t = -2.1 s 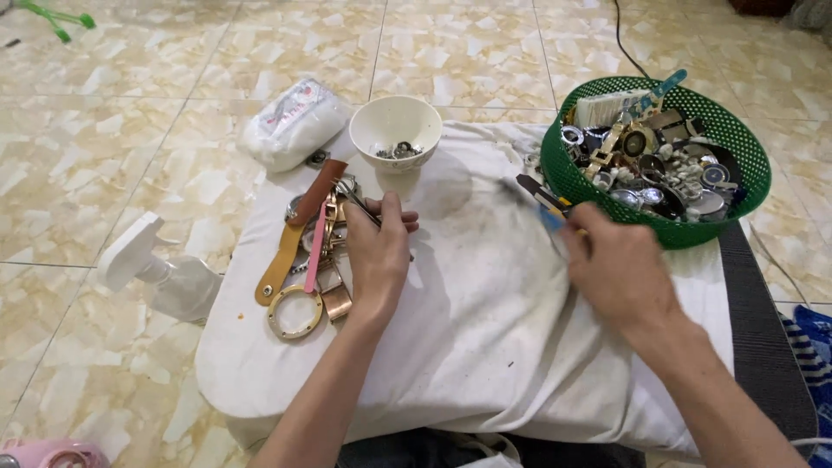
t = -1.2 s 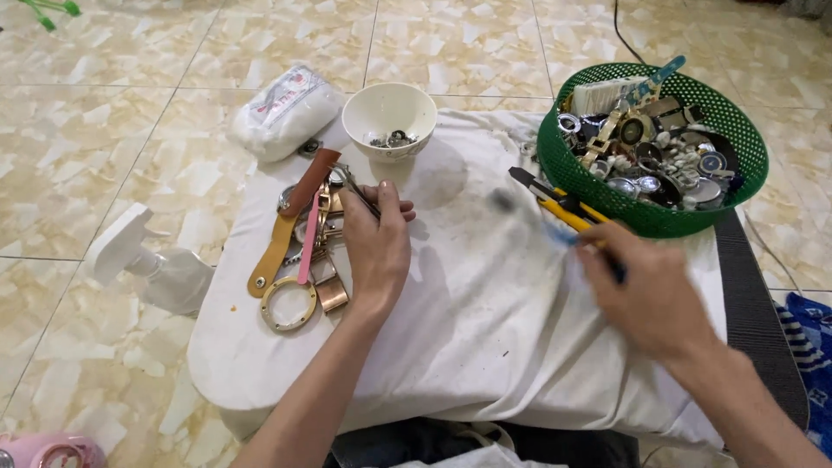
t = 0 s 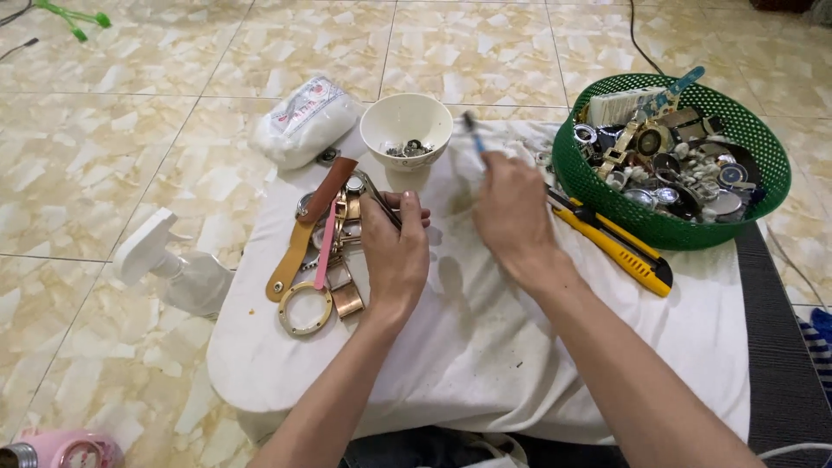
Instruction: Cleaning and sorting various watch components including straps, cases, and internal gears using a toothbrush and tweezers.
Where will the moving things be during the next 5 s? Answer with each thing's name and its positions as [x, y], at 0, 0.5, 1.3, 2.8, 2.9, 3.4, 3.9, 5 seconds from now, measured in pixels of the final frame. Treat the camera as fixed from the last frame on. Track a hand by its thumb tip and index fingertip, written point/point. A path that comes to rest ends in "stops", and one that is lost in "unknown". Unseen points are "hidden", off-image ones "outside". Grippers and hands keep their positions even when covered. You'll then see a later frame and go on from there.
blue and black toothbrush: [484, 153] [530, 156] [531, 164] [517, 217] [517, 214] [544, 210] [524, 205] [528, 195]
metal tweezers: [381, 202] [384, 202] [384, 202] [414, 191] [412, 188] [436, 188] hidden hidden
left hand: [407, 192]/[405, 201] [410, 194]/[408, 202] [410, 193]/[406, 202] [447, 201]/[436, 190] [469, 192]/[441, 185] [471, 189]/[470, 192] [637, 186]/[640, 176] [616, 194]/[644, 173]
right hand: [495, 175]/[479, 161] [534, 190]/[526, 170] [539, 189]/[525, 184] [542, 242]/[527, 220] [549, 240]/[528, 221] [570, 241]/[553, 217] [564, 250]/[547, 257] [566, 244]/[552, 267]

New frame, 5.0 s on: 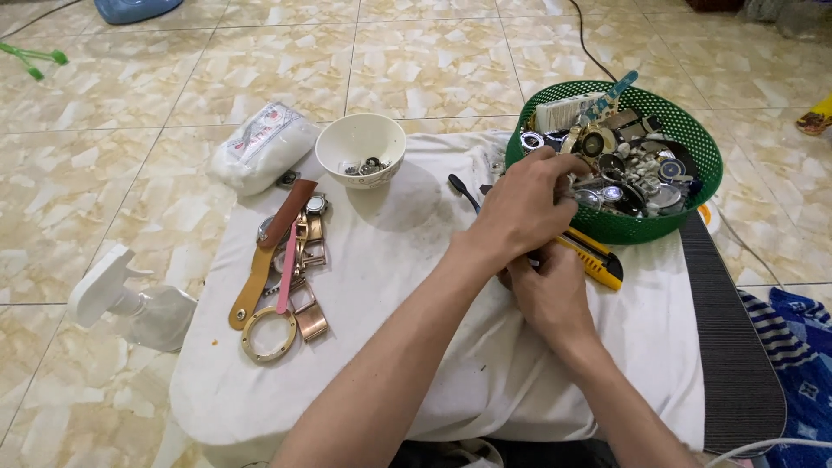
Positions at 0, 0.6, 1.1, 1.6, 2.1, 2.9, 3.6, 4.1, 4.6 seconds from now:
blue and black toothbrush: [476, 205] [472, 206] [469, 201] [446, 243] [437, 303] [489, 282] [516, 270] [494, 292] [463, 343]
metal tweezers: hidden hidden [411, 204] [301, 223] [291, 225] [340, 223] [399, 232] stops
left hand: [559, 199]/[583, 177] [556, 158]/[561, 156] [424, 197]/[428, 203] [311, 215]/[339, 222] [299, 219]/[331, 220] [355, 224]/[367, 217] [407, 242]/[422, 226] stops
right hand: [515, 251]/[504, 273] [506, 251]/[493, 252] [482, 218]/[475, 200] [466, 270]/[452, 255] [470, 327]/[450, 313] [516, 304]/[505, 289] [548, 295]/[534, 276] [524, 306]/[510, 293] [494, 348]/[478, 344]

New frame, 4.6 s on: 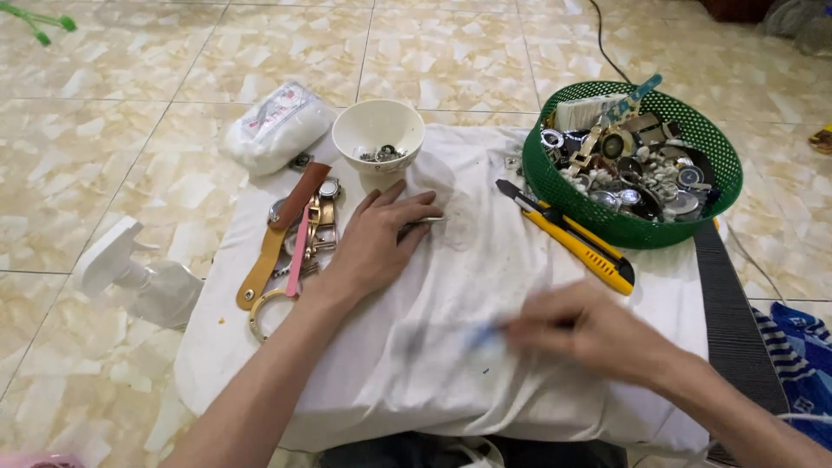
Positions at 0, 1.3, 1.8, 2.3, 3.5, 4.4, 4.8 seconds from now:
blue and black toothbrush: [481, 335] [594, 265] [632, 342] [638, 346] [547, 245] [512, 201] [508, 205]
metal tweezers: [419, 221] [422, 220] [420, 222] [420, 220] [422, 219] [368, 254] [343, 270]
left hand: [426, 230]/[439, 218] [427, 229]/[440, 216] [423, 232]/[438, 217] [424, 232]/[439, 217] [421, 229]/[434, 212] [416, 244]/[413, 205] [435, 257]/[424, 213]
right hand: [513, 342]/[495, 337] [621, 266]/[609, 268] [667, 332]/[647, 343] [674, 339]/[658, 348] [570, 282]/[556, 251] [522, 233]/[524, 215] [521, 224]/[514, 205]

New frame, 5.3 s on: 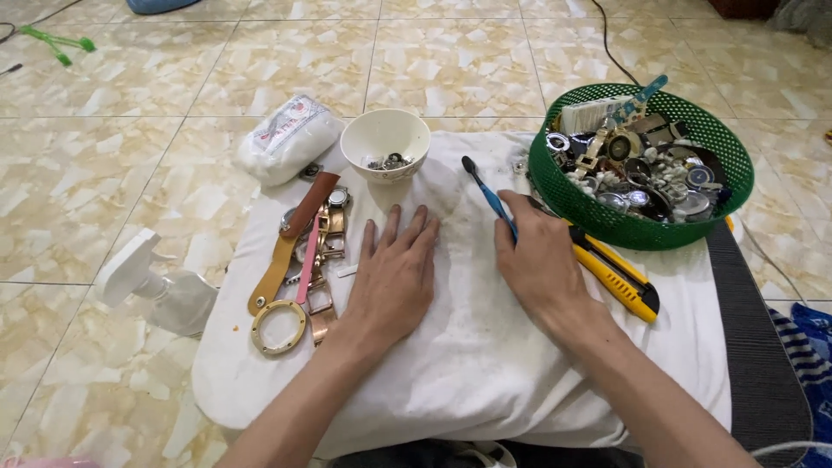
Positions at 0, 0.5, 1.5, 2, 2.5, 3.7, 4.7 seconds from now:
blue and black toothbrush: [495, 204] [503, 187] [465, 187] [485, 181] [481, 179] [484, 169] [506, 182]
metal tweezers: [351, 274] [351, 274] [357, 254] [360, 244] [396, 238] [395, 246] [432, 217]
left hand: [426, 249]/[436, 218] [426, 253]/[438, 220] [427, 223]/[446, 211] [435, 240]/[451, 226] [435, 238]/[451, 223] [430, 229]/[446, 222] [423, 223]/[426, 209]
right hand: [503, 221]/[498, 189] [515, 212]/[503, 187] [484, 205]/[466, 182] [496, 203]/[485, 180] [493, 198]/[485, 180] [502, 206]/[489, 194] [469, 221]/[463, 193]

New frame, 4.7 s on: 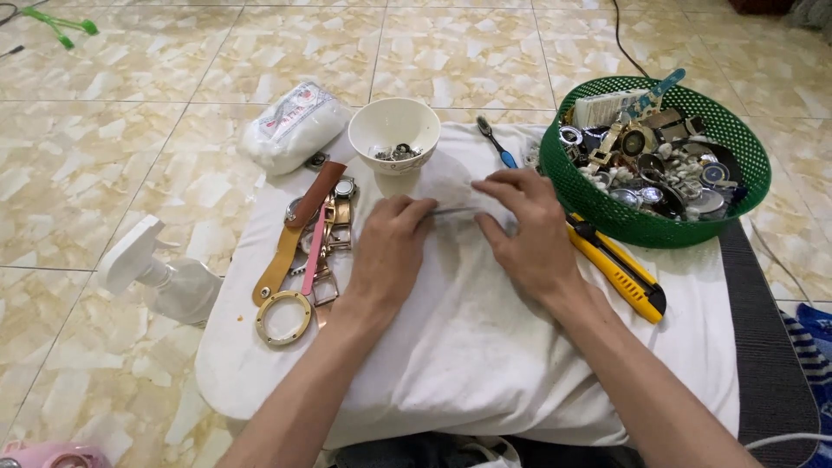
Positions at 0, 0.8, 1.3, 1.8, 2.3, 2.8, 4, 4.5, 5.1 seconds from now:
metal tweezers: [441, 211] [400, 204] [382, 212] [362, 219] [362, 219] [360, 220] [360, 220] [409, 216] [409, 216]
gold watch with blue dial: [714, 173] [714, 173] [714, 173] [714, 173] [714, 173] hidden [710, 147] [556, 144] [482, 209]
left hand: [431, 217]/[434, 202] [380, 219]/[391, 198] [428, 213]/[433, 195] [439, 218]/[439, 200] [440, 218]/[439, 201] [439, 219]/[438, 200] [439, 220]/[439, 202] [545, 204]/[522, 152] [467, 215]/[462, 222]
right hand: [478, 215]/[473, 186] [660, 183]/[673, 185] [676, 213]/[658, 194] [631, 198]/[642, 186] [587, 174]/[620, 160] [608, 189]/[633, 170] [716, 170]/[728, 143] [575, 152]/[582, 127] [516, 171]/[510, 171]

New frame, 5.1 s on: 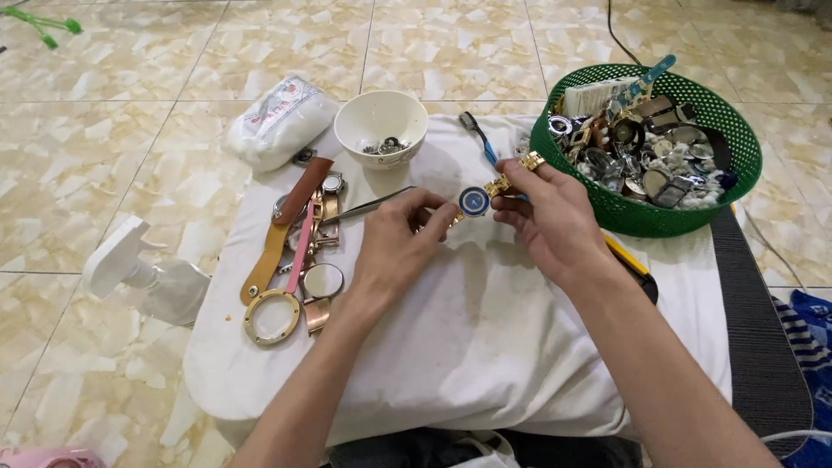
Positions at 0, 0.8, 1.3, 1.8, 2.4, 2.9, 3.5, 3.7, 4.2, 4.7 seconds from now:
gold watch with blue dial: [473, 202] [452, 233] [439, 232] stops
bunch of brown and pink leather watch straps: [289, 225] [289, 225] [280, 228] [270, 218] [273, 201] [285, 208] [274, 206] [271, 197] [305, 192] [340, 198]
rose gold bracelet watch: [326, 208] [326, 208] [328, 212] [332, 224] [316, 204] [327, 201] [321, 205] [322, 194] [354, 230] [396, 215]
round watch with exposed movement: hidden hidden hidden hidden [283, 246] [283, 246] [283, 246] [283, 246] [283, 246] [298, 233]
left hand: [458, 208]/[453, 216] [359, 231]/[303, 199] [293, 236]/[269, 205] [306, 251]/[273, 210] [262, 213]/[264, 194] [293, 234]/[280, 211] [280, 232]/[270, 209] [267, 221]/[261, 204] [296, 197]/[296, 191] [307, 240]/[310, 208]
right hand: [506, 162]/[501, 163] [454, 209]/[453, 203] [354, 245]/[322, 223] [335, 241]/[338, 229] [319, 257]/[300, 217] [339, 244]/[312, 220] [329, 231]/[308, 237] [332, 229]/[329, 222] [359, 195]/[355, 187] [309, 281]/[297, 261]

